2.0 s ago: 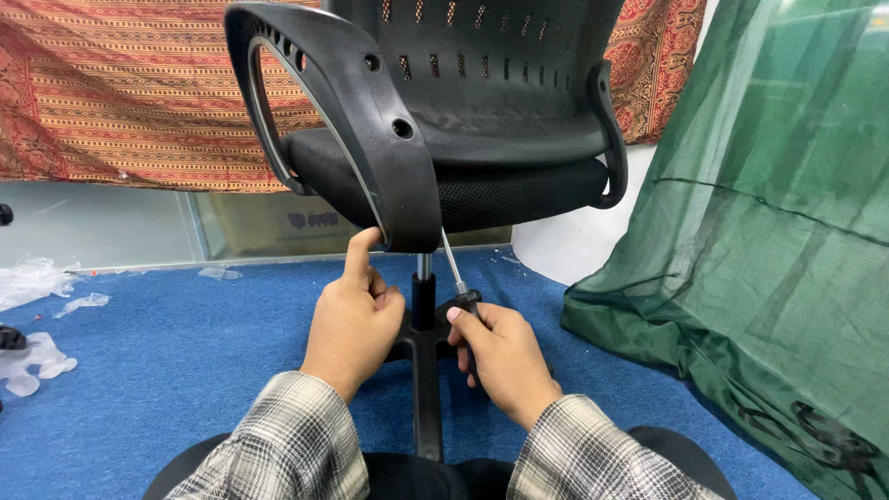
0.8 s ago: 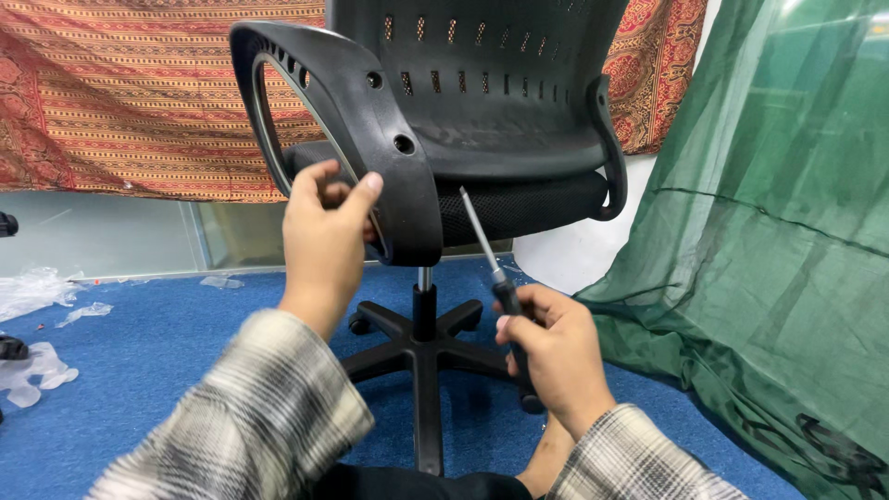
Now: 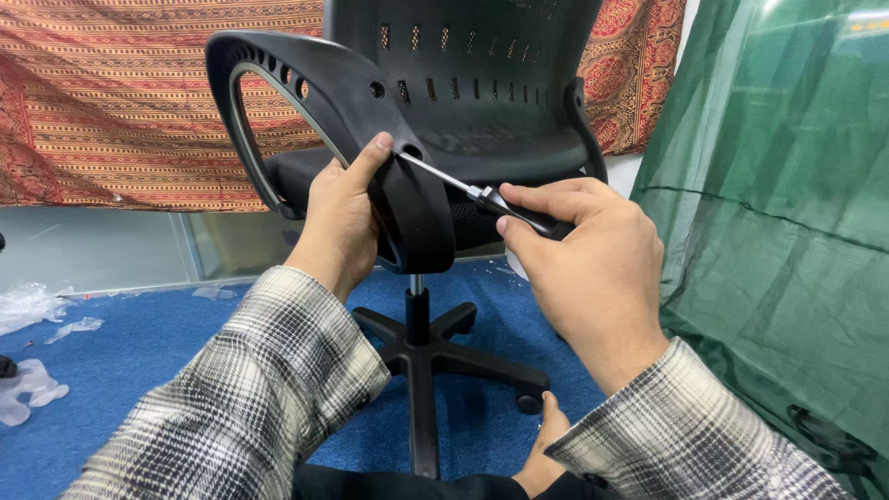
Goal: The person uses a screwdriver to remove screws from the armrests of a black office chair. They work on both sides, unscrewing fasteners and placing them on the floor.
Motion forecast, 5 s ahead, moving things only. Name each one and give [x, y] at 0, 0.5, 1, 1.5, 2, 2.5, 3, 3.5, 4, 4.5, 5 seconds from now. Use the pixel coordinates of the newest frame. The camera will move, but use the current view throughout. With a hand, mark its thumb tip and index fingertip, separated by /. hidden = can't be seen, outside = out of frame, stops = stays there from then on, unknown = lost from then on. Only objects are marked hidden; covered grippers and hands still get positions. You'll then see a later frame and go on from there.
black-handled screwdriver: [503, 207] [512, 185] [517, 179] [517, 184] [515, 187] [522, 186] [540, 152] [539, 159] [538, 164] [534, 150] [531, 141]
left hand: [380, 139]/[388, 147] [383, 139]/[393, 142] [391, 140]/[400, 147] [388, 141]/[397, 140] [391, 145]/[393, 147] [397, 145]/[398, 141] stops
right hand: [507, 222]/[508, 187] [522, 190]/[523, 167] [532, 168]/[549, 169] [538, 163]/[539, 178] [527, 189]/[519, 167] [531, 210]/[526, 177] [575, 121]/[604, 121] [577, 125]/[641, 114] [580, 166]/[656, 145] [568, 148]/[652, 109] [559, 145]/[641, 85]

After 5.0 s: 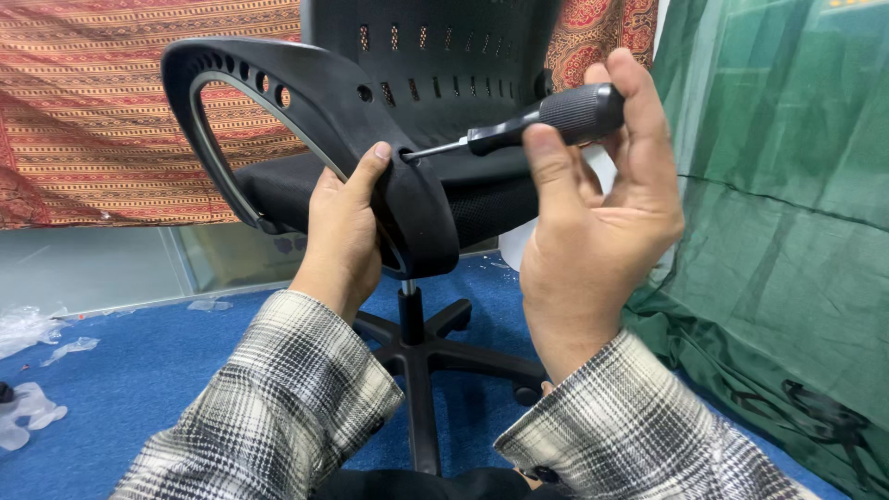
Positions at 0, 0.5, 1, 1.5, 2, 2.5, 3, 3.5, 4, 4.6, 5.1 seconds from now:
black-handled screwdriver: [510, 132] [509, 131] [520, 138] [523, 151] [510, 133] [519, 136] [521, 135] [521, 132] [524, 139] stops
right hand: [538, 134]/[618, 67] [552, 137]/[621, 91] [565, 100]/[637, 108] [571, 134]/[637, 119] [542, 104]/[618, 95] [561, 104]/[635, 100] [568, 102]/[642, 98] [570, 102]/[644, 98] [572, 110]/[641, 109] stops

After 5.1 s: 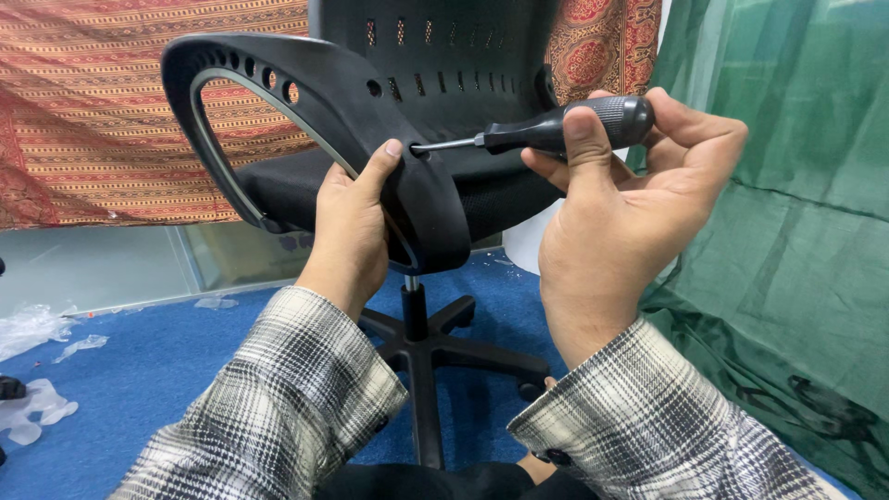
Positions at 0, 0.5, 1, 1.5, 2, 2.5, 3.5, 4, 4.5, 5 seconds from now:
black-handled screwdriver: [529, 133] [531, 133] [531, 131] [529, 133] [524, 131] [528, 127] [529, 123] [525, 121] [532, 159] [540, 140]
right hand: [578, 102]/[651, 101] [586, 101]/[656, 105] [583, 101]/[653, 97] [567, 116]/[642, 103] [551, 111]/[627, 90] [561, 104]/[629, 55] [564, 108]/[640, 71] [576, 113]/[651, 63] [577, 158]/[640, 124] [604, 153]/[665, 99]

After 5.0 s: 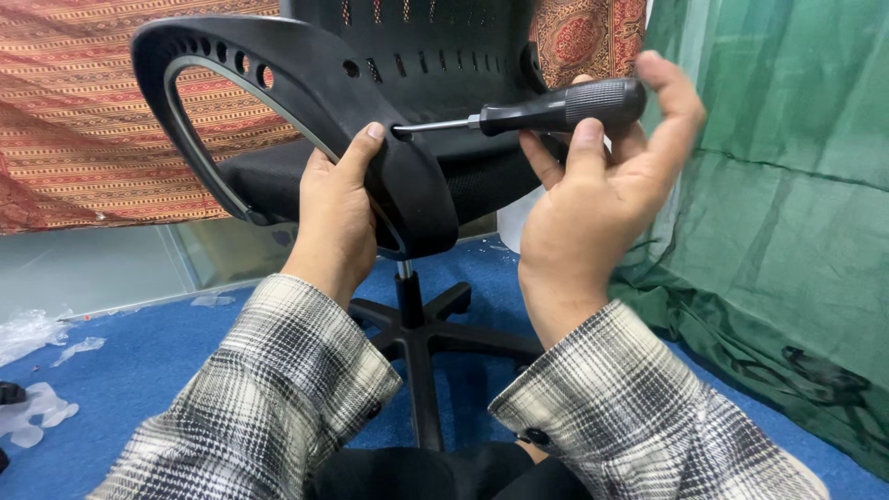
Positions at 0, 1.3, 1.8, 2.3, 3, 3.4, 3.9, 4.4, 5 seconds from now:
black-handled screwdriver: [520, 115] [507, 107] [522, 116] [515, 99] [516, 116] [522, 108] [518, 95] [516, 108] [520, 116]
right hand: [585, 126]/[645, 67] [559, 103]/[625, 46] [588, 95]/[637, 63] [579, 75]/[634, 20] [572, 121]/[629, 78] [593, 95]/[642, 65] [581, 75]/[637, 24] [574, 96]/[646, 55] [577, 105]/[637, 56]

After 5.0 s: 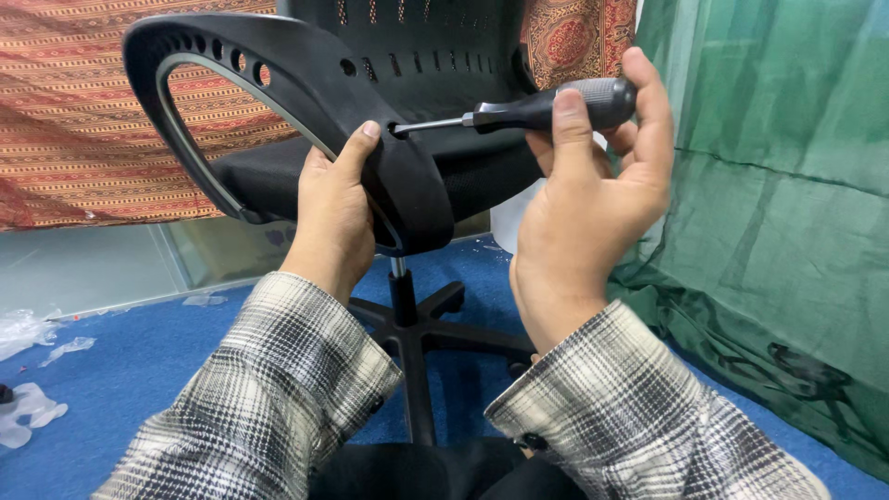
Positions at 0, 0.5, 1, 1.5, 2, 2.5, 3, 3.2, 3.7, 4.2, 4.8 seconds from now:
right hand: [570, 103]/[629, 55] [577, 99]/[637, 40] [595, 100]/[654, 27] [602, 101]/[647, 60] [589, 87]/[651, 42] [594, 111]/[647, 75] [582, 104]/[618, 74] [585, 90]/[656, 33] [546, 111]/[629, 35] [545, 113]/[633, 26] [548, 126]/[627, 60]

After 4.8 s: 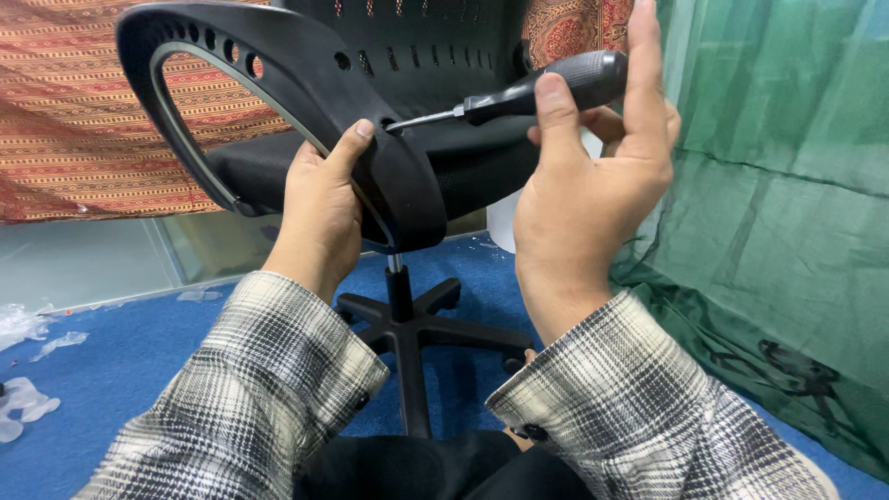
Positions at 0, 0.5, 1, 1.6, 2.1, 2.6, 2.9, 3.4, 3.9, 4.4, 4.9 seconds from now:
right hand: [549, 118]/[630, 52] [548, 100]/[644, 13] [549, 101]/[625, 17] [553, 99]/[638, 13] [540, 97]/[625, 20] [562, 110]/[638, 58] [555, 98]/[618, 39] [561, 99]/[628, 17] [544, 102]/[634, 41] [555, 103]/[654, 29] [548, 104]/[647, 30]

